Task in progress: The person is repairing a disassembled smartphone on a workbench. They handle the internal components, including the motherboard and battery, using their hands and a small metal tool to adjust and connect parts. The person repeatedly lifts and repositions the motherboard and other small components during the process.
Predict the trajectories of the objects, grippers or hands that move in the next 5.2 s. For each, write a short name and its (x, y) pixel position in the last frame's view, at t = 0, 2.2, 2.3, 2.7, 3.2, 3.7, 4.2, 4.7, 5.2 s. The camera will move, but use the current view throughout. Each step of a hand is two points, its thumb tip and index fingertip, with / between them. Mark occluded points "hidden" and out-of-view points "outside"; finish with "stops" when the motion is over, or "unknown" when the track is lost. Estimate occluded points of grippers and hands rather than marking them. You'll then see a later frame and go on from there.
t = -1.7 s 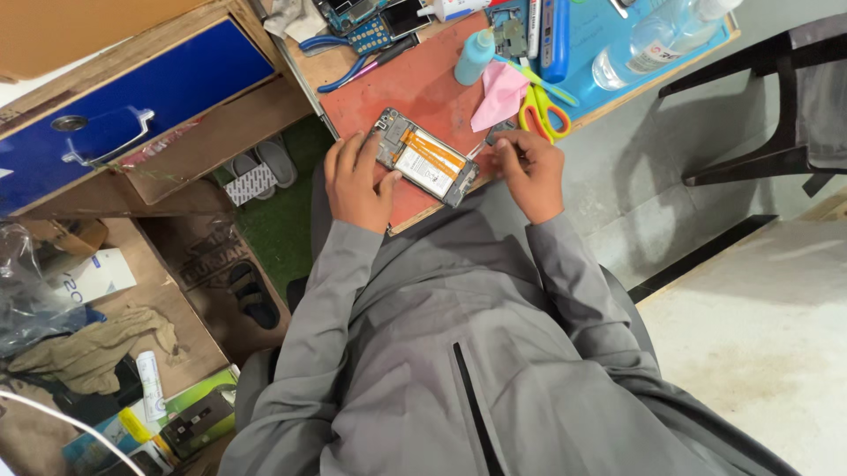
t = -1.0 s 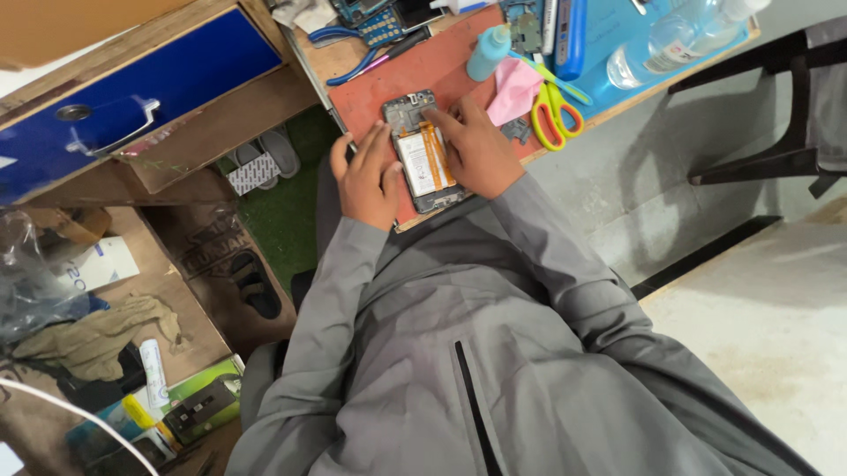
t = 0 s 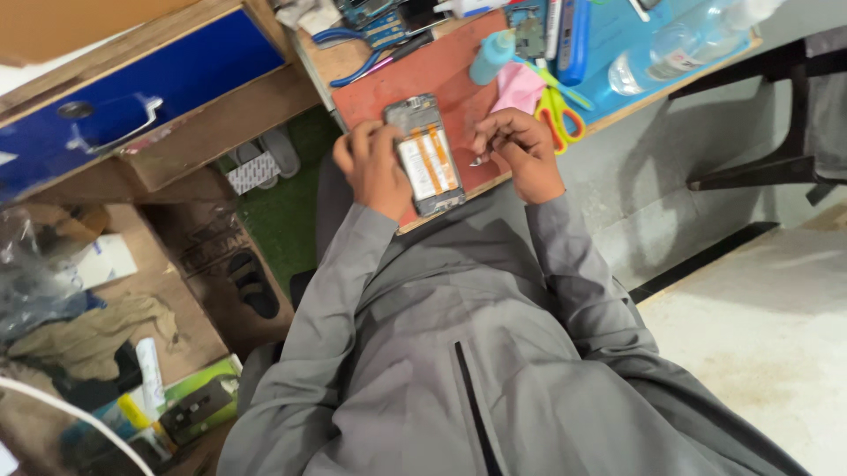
opened smartphone chassis with battery: (425, 155) (425, 155) (427, 155) (429, 155) (428, 156) (427, 156) (424, 134) stops
phone motherboard: hidden hidden hidden (524, 24) (527, 46) (494, 93) (468, 148) (468, 154) (469, 161)
left hand: (387, 167)/(397, 134) (443, 177)/(400, 127) (444, 176)/(401, 126) (445, 176)/(403, 125) (444, 177)/(403, 125) (446, 168)/(397, 115) (429, 159)/(437, 144) (438, 166)/(444, 157) (455, 174)/(437, 157)

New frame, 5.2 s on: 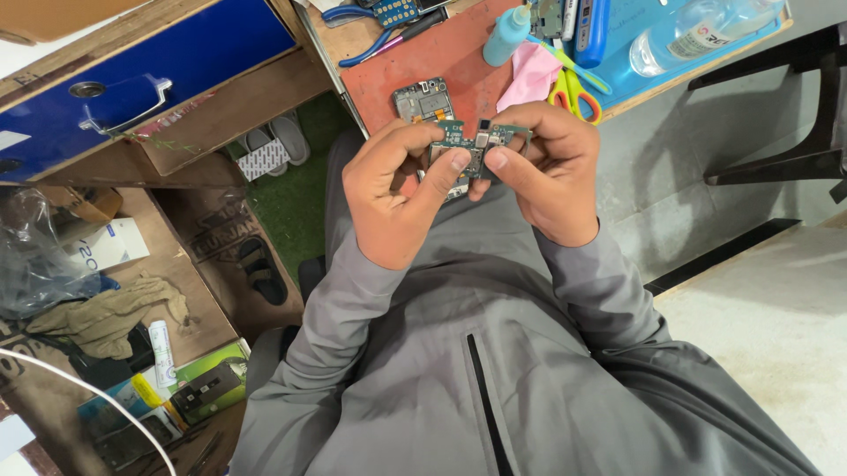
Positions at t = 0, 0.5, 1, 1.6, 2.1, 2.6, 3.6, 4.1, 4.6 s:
phone motherboard: (476, 145) (467, 139) (430, 162) (429, 168) (443, 188) (472, 141) (442, 163) stops
left hand: (461, 158)/(443, 141) (440, 145)/(449, 133) (407, 131)/(411, 131) (412, 131)/(414, 135) (437, 149)/(444, 152) (431, 149)/(455, 155) (433, 171)/(432, 169) stops
right hand: (495, 153)/(489, 128) (486, 155)/(480, 113) (435, 222)/(465, 121) (444, 206)/(457, 178) (476, 187)/(474, 175) (493, 158)/(491, 156) (776, 0)/outside outside unknown

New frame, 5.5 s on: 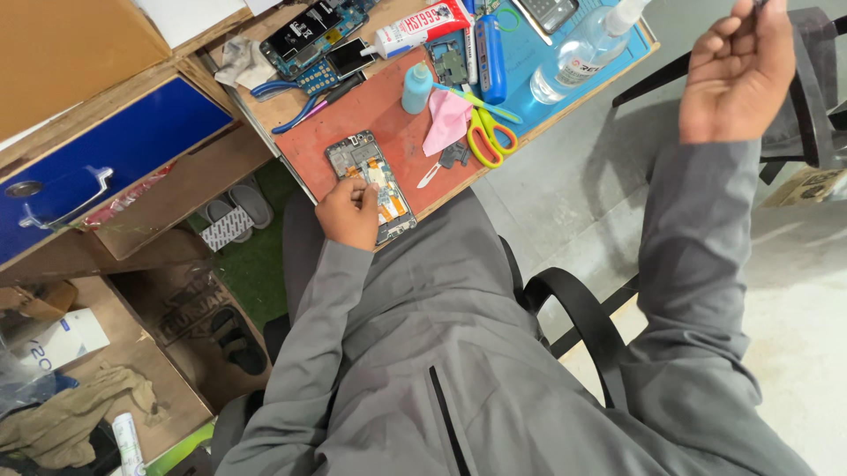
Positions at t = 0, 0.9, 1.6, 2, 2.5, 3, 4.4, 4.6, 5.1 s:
small phone camera module: (758, 4) (461, 157) (474, 193) (451, 186) (413, 187) (406, 189) (404, 206) (402, 209) (400, 195)
left hand: (375, 184)/(367, 187) (414, 201)/(412, 189) (450, 234)/(440, 226) (437, 221)/(427, 211) (401, 208)/(403, 200) (395, 206)/(400, 199) (391, 200)/(398, 194) (386, 203)/(399, 201) (395, 206)/(397, 194)
right hand: (774, 10)/(755, 15) (478, 159)/(460, 168) (479, 184)/(468, 208) (456, 188)/(441, 197) (440, 184)/(437, 191) (429, 191)/(423, 185) (415, 206)/(411, 203) (417, 208)/(410, 208) (413, 198)/(414, 196)

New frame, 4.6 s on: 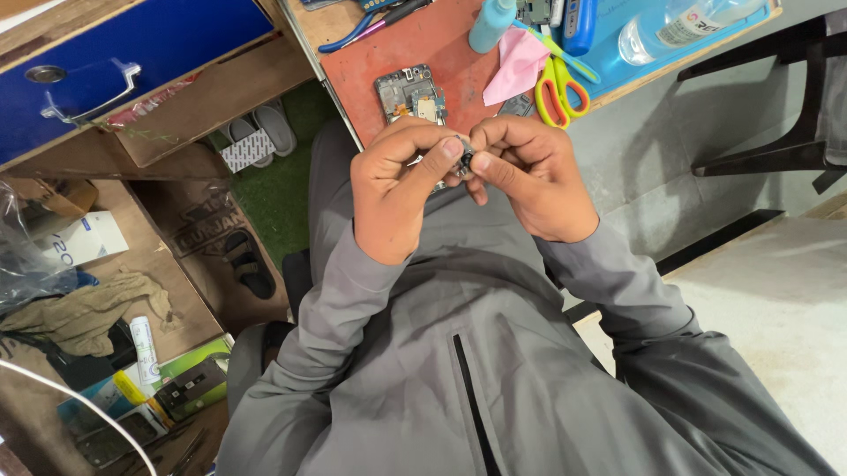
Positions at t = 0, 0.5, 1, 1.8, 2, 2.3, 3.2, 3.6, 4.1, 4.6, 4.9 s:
opened smartphone chassis with battery: (410, 103) (410, 103) (410, 103) (410, 103) (410, 103) (410, 103) (404, 144) (403, 137) (388, 133) (391, 129) (386, 126)
phone motherboard: (426, 106) (426, 106) (426, 106) (426, 104) (377, 86) (384, 76) (403, 77) (404, 88) (400, 84) stops
small phone camera module: (463, 157) (461, 141) (437, 174) (475, 126) (472, 125) (468, 121) hidden hidden hidden hidden hidden
left hand: (449, 147)/(463, 147) (456, 153)/(460, 140) (427, 179)/(424, 166) (428, 114)/(426, 62) (370, 77)/(359, 58) (373, 78)/(363, 62) (384, 78)/(381, 67) (383, 78)/(383, 71) (383, 78)/(383, 71) (382, 95)/(380, 80) (385, 103)/(379, 80)
right hand: (480, 159)/(471, 158) (474, 147)/(476, 145) (456, 182)/(446, 171) (483, 137)/(485, 132) (482, 133)/(485, 127) (479, 123)/(484, 105) (440, 134)/(429, 113) (442, 105)/(438, 95) (438, 132)/(435, 132) (475, 98)/(449, 72) (440, 98)/(415, 69)

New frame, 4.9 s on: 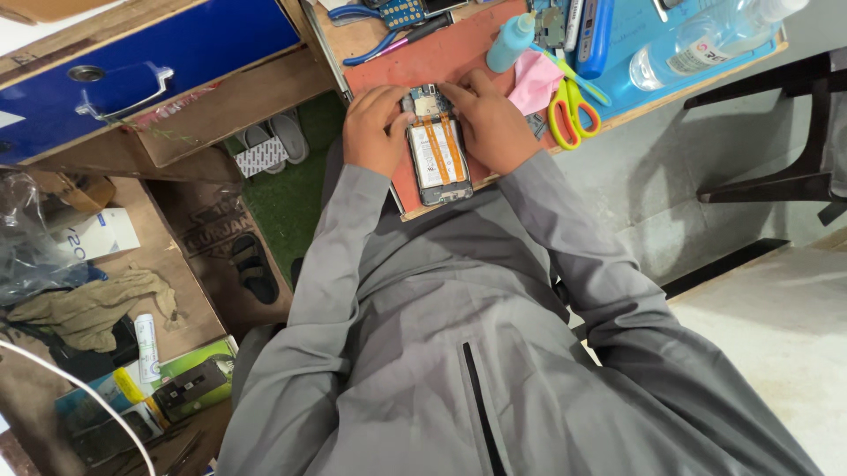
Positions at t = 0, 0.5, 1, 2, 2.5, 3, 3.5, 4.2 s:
left hand: (409, 117)/(405, 96) (394, 121)/(394, 90) (402, 123)/(400, 101) (400, 115)/(400, 111) (404, 121)/(405, 113) (391, 120)/(406, 112) (392, 125)/(409, 114) (381, 131)/(404, 112)
right hand: (463, 115)/(441, 86) (460, 123)/(441, 97) (445, 123)/(422, 96) (424, 122)/(411, 104) (432, 120)/(414, 103) (428, 139)/(416, 99) (425, 133)/(415, 99) (448, 124)/(432, 83)

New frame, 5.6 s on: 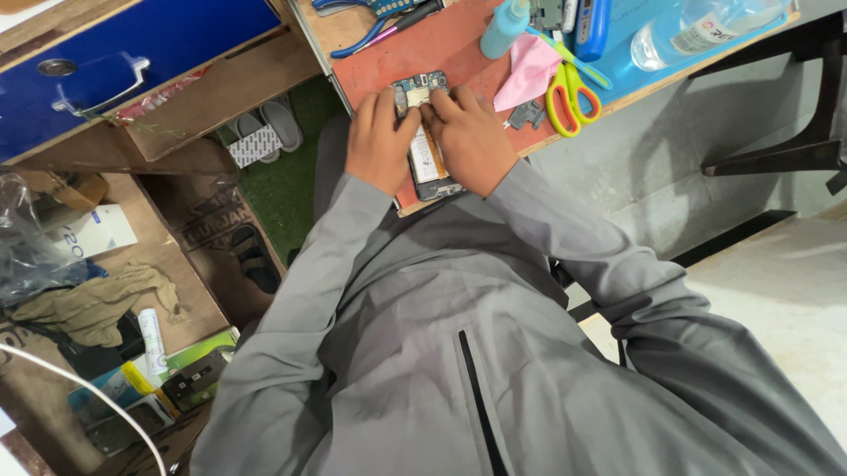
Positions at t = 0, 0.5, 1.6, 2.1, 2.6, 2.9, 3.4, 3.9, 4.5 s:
right hand: (434, 131)/(425, 105) (459, 130)/(432, 108) (442, 136)/(428, 108) (439, 130)/(417, 107) (479, 122)/(446, 94) (476, 127)/(446, 99) (422, 136)/(434, 118) (427, 132)/(428, 113) (431, 134)/(425, 112)

